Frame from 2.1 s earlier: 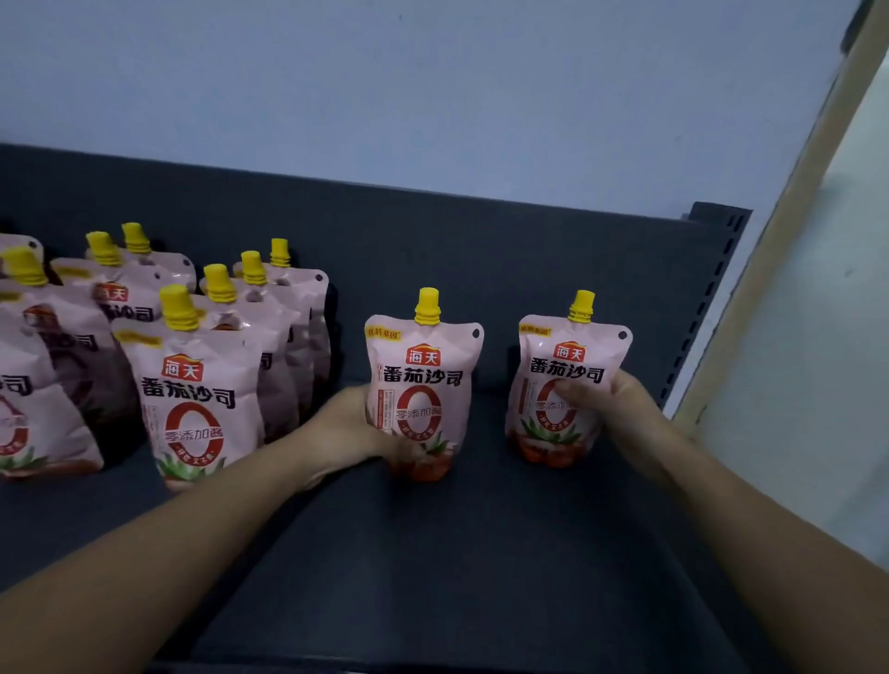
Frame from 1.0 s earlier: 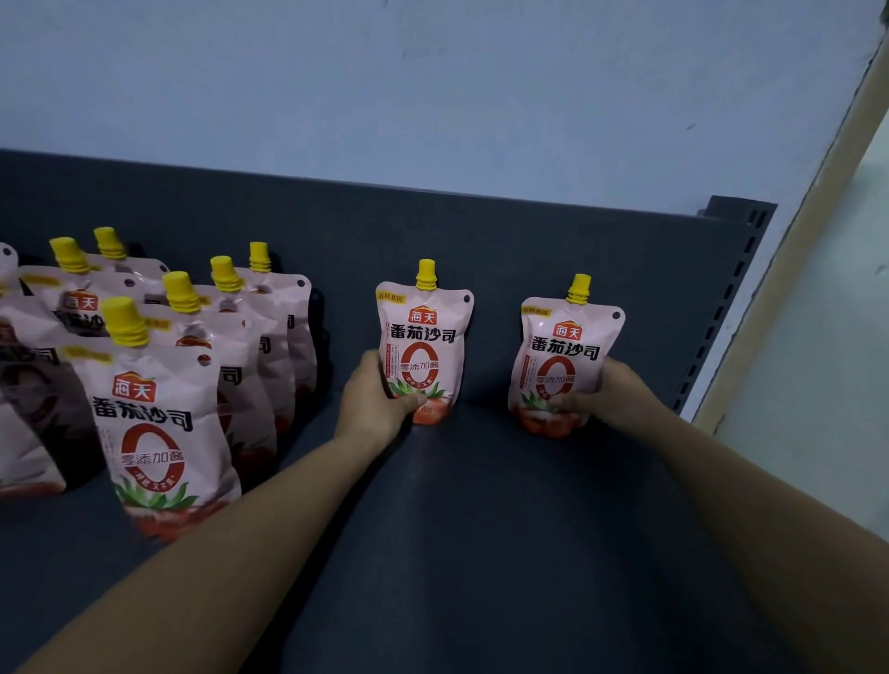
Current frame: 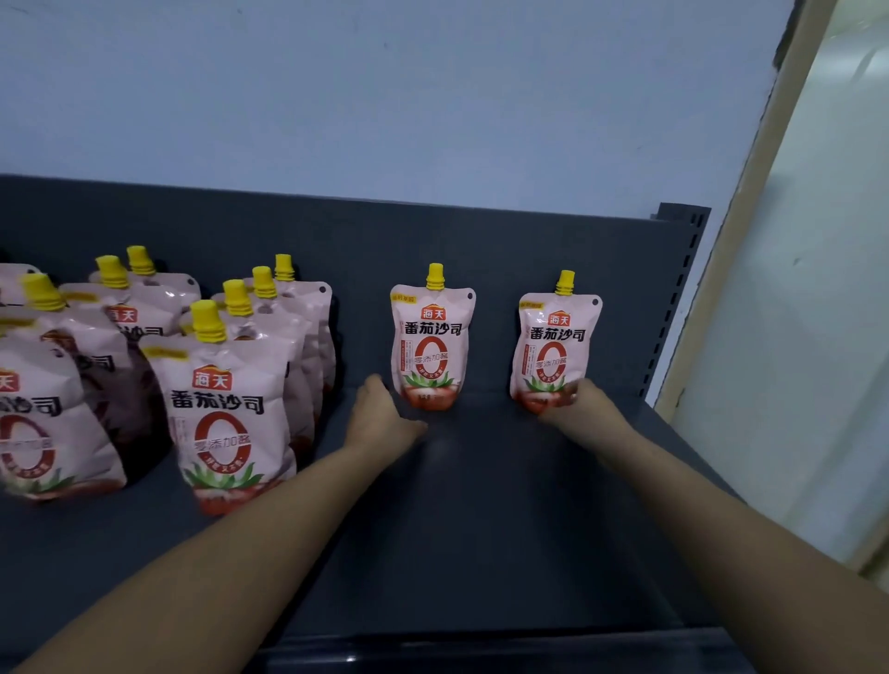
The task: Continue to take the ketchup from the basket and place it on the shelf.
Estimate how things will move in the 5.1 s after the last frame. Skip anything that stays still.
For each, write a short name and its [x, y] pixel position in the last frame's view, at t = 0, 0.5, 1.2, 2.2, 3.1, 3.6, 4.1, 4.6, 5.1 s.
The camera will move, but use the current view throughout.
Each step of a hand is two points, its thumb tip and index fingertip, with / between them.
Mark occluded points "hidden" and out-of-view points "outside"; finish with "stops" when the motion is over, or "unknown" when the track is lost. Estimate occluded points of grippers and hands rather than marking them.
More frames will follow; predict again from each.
left hand: [426, 422]/[382, 378] [388, 503]/[369, 469] unknown
right hand: [534, 410]/[552, 394] [482, 471]/[469, 442] unknown

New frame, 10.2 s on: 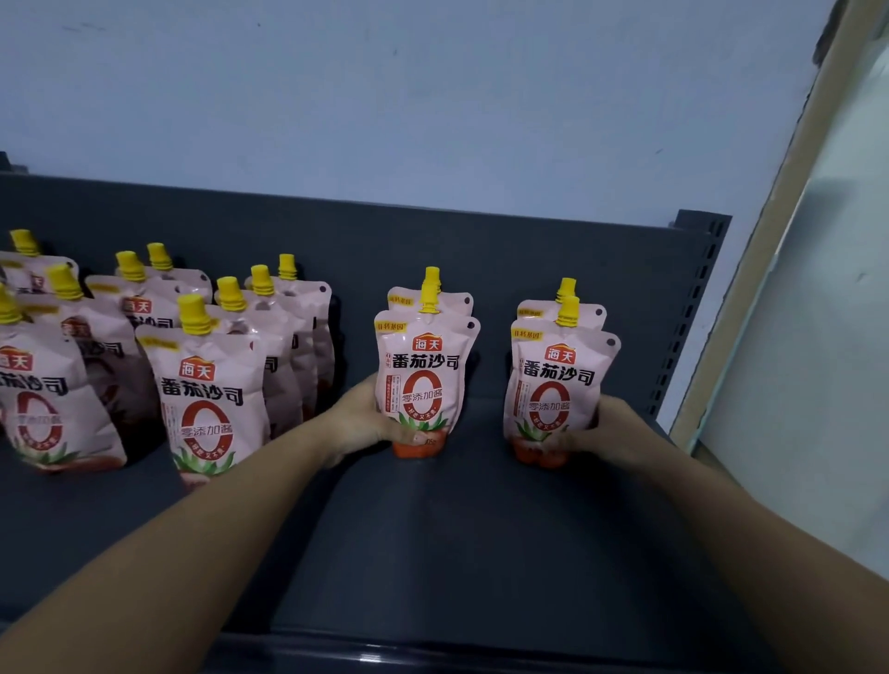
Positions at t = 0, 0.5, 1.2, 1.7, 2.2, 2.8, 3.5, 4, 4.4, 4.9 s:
pink ketchup pouch with yellow cap: [422, 382] [428, 368] [434, 342] [435, 353] [420, 339] [412, 342] [406, 336] [400, 330] [417, 375] [426, 365]
left hand: [425, 447]/[430, 391] [428, 426]/[421, 382] [455, 398]/[451, 368] [431, 397]/[429, 328] [402, 386]/[387, 302] [396, 388]/[362, 280] [389, 372]/[387, 326] [411, 368]/[415, 336] [416, 421]/[415, 370] [415, 404]/[401, 377]
right hand: [547, 448]/[544, 411] [550, 435]/[557, 381] [498, 436]/[506, 363] [440, 396]/[456, 329] [449, 392]/[447, 313] [456, 389]/[430, 311] [435, 381]/[439, 313] [427, 416]/[458, 310] [426, 437]/[439, 394] [412, 419]/[436, 375]

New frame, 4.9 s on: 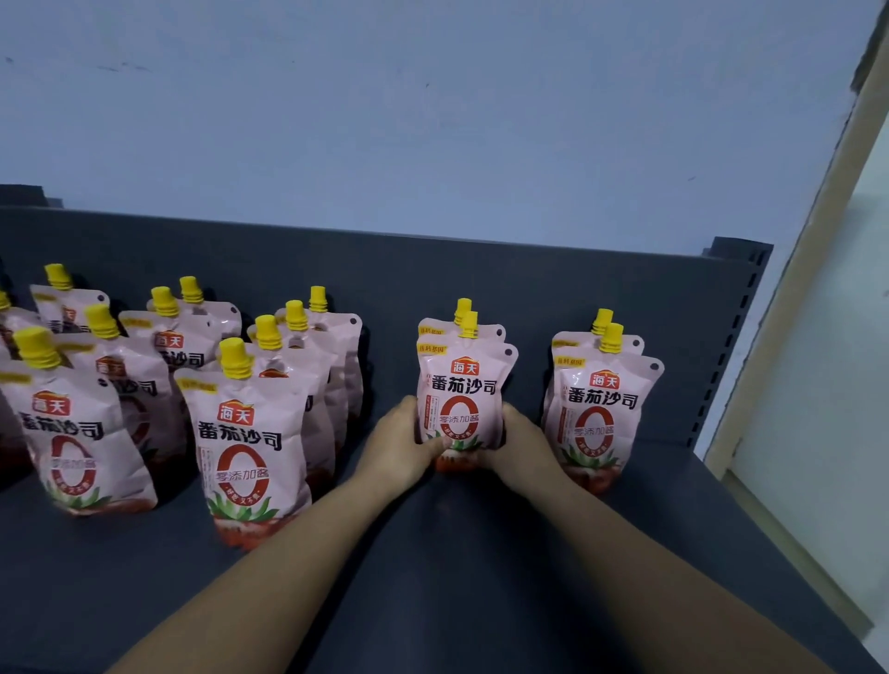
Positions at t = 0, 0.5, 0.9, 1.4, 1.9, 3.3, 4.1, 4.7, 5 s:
pink ketchup pouch with yellow cap: [461, 400] [453, 399] [442, 399] stops
pink ketchup pouch with yellow cap: [599, 417] [599, 417] [599, 417] [611, 393] [651, 376] [631, 404] [611, 414] [618, 421] [639, 420]
left hand: [448, 439]/[432, 411] [437, 438]/[412, 423] [568, 473]/[546, 435] [595, 430]/[581, 412] [656, 384]/[653, 374] [623, 485]/[602, 383] [582, 478]/[559, 397] [608, 503]/[564, 436] [478, 526]/[454, 473]
right hand: [446, 457]/[468, 409] [473, 467]/[493, 432] [637, 465]/[644, 468] [629, 409]/[634, 399] [657, 426]/[628, 349] [625, 485]/[638, 394] [602, 487]/[612, 422] [608, 486]/[631, 440] [548, 448]/[554, 410]

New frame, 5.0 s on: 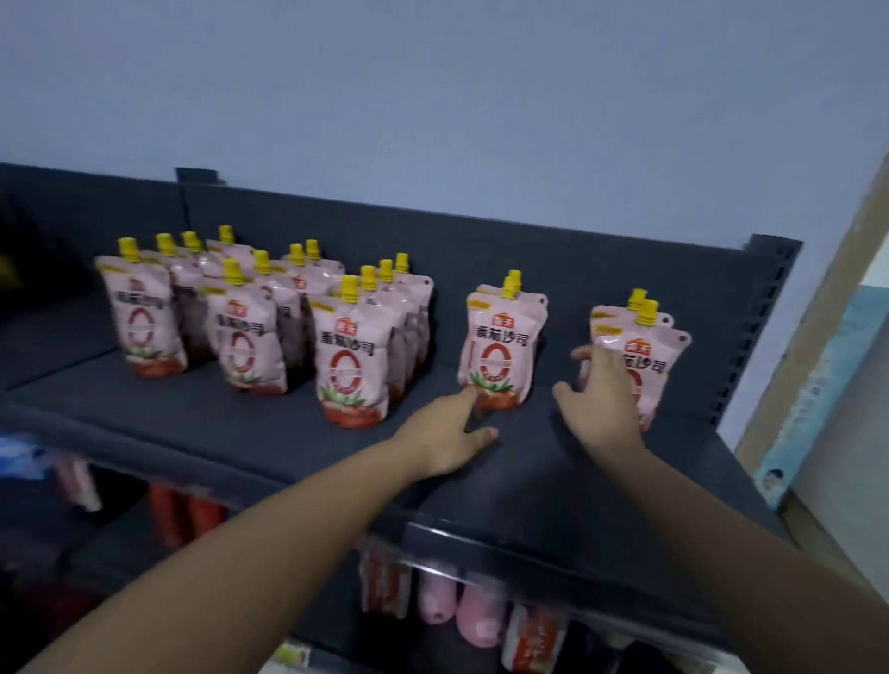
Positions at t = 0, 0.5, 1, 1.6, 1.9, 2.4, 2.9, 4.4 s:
left hand: [498, 427]/[486, 394] outside outside outside outside outside outside outside
right hand: [561, 383]/[571, 357] [12, 492]/[27, 432] outside outside outside outside outside outside

